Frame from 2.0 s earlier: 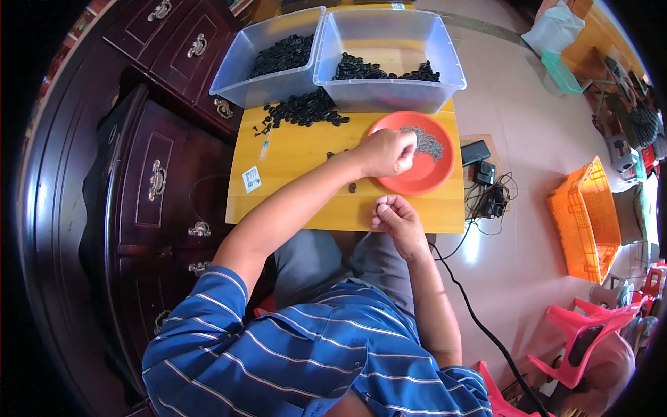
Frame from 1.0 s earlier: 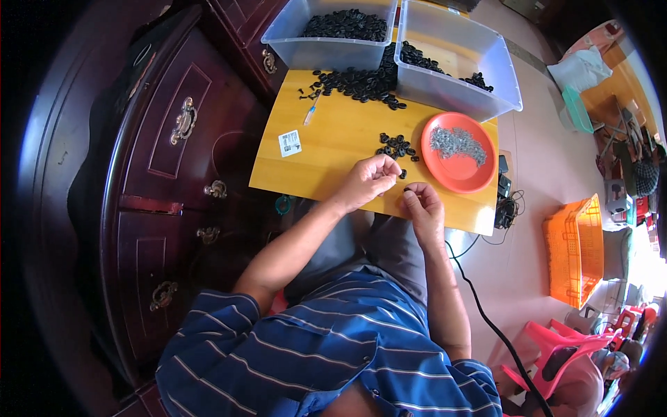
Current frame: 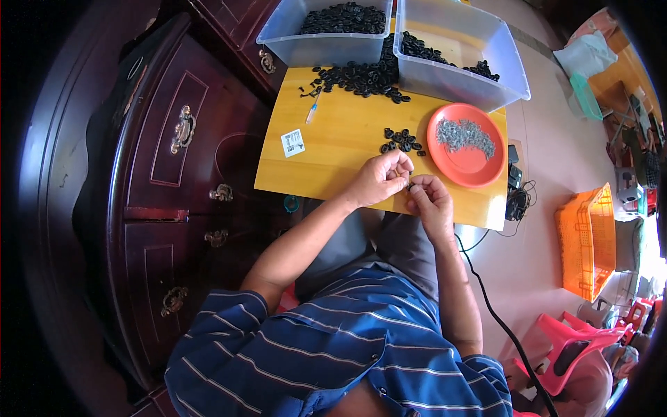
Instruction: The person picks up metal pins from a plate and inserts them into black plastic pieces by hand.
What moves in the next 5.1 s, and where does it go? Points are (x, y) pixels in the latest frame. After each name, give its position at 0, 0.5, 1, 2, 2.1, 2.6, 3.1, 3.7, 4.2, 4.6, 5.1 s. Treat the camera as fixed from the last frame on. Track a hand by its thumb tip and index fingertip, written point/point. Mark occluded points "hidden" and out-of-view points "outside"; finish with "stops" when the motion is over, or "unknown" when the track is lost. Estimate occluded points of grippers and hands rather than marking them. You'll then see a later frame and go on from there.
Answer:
black plastic piece: (410, 187) (408, 187) (409, 189) (424, 185) (424, 185) (423, 184) (439, 179) (432, 189) (418, 193) stops
black plastic piece: hidden hidden hidden (406, 169) (407, 174) (408, 180) (436, 225) (411, 190) (408, 187) (410, 187) (415, 192)
left hand: (407, 179)/(407, 171) (406, 181)/(407, 173) (407, 185)/(410, 175) (411, 175)/(407, 166) (410, 178)/(405, 169) (408, 183)/(407, 179) (432, 229)/(432, 224) (410, 196)/(412, 185) (404, 194)/(411, 181) (406, 194)/(414, 181) (411, 197)/(419, 186)
right hand: (414, 187)/(413, 182) (414, 187)/(415, 181) (413, 188)/(419, 186) (430, 184)/(435, 182) (429, 184)/(433, 180) (428, 183)/(433, 180) (444, 182)/(446, 177) (438, 188)/(441, 182) (423, 193)/(424, 186) stops

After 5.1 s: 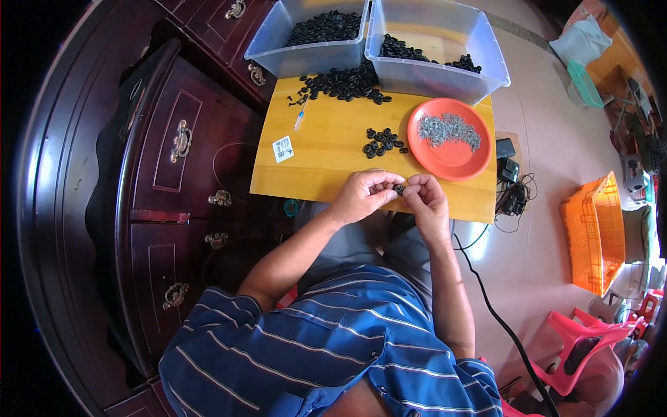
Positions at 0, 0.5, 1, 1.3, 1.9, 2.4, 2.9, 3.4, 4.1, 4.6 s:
left hand: (394, 193)/(402, 183) (398, 195)/(408, 185) (396, 195)/(406, 186) (396, 198)/(406, 189) (406, 201)/(412, 176) (408, 197)/(408, 181) (406, 193)/(407, 182) stops
right hand: (407, 189)/(409, 181) (407, 192)/(404, 190) (405, 193)/(401, 191) (405, 194)/(402, 193) (414, 187)/(406, 189) (417, 185)/(407, 187) stops

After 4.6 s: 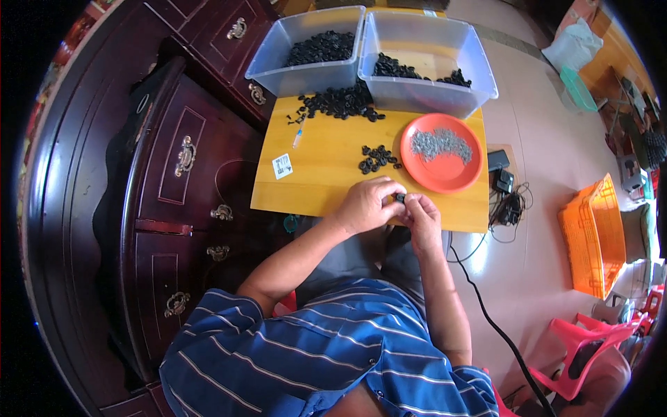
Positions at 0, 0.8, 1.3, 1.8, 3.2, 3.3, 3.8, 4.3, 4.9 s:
left hand: (401, 204)/(401, 193) (337, 125)/(340, 120) (354, 182)/(352, 183) (355, 182)/(353, 183) (357, 177)/(355, 178) (358, 175)/(356, 176) (434, 158)/(432, 156) (449, 152)/(445, 156) (439, 151)/(439, 151)

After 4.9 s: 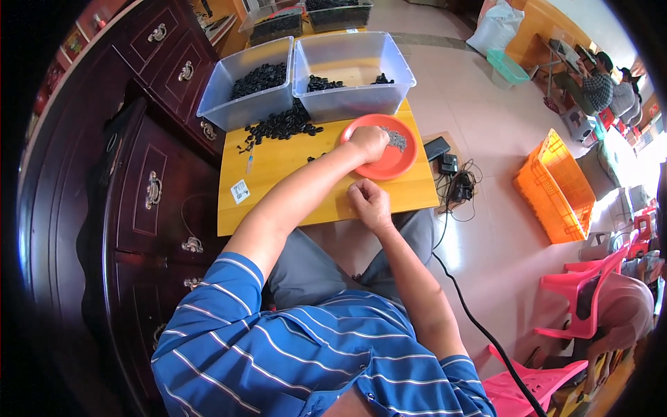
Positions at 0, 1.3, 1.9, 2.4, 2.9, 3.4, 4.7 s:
left hand: (377, 147)/(378, 148) (344, 198)/(341, 199) (332, 216)/(333, 215) (306, 204)/(306, 209) (299, 197)/(299, 202) (301, 196)/(301, 200) (304, 207)/(303, 208)
right hand: (353, 187)/(352, 193) (354, 196)/(346, 200) (340, 213)/(338, 216) (368, 167)/(372, 168) (389, 151)/(392, 147) (337, 179)/(339, 161) (351, 178)/(352, 166)

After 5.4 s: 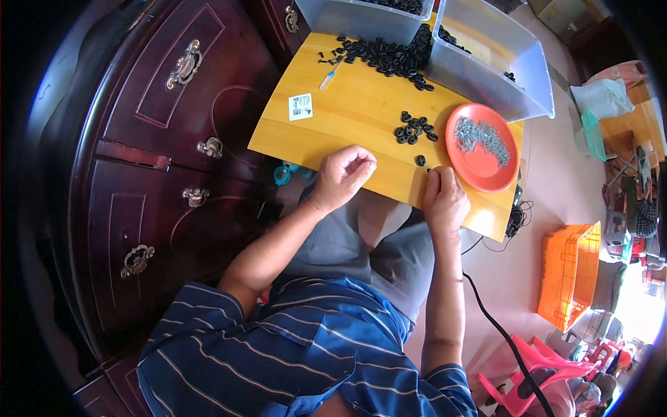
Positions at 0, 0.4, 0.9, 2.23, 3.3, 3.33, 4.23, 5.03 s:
left hand: (372, 166)/(370, 167) (418, 165)/(417, 165) (417, 170)/(415, 170) (417, 167)/(416, 168) (417, 173)/(415, 172) stops

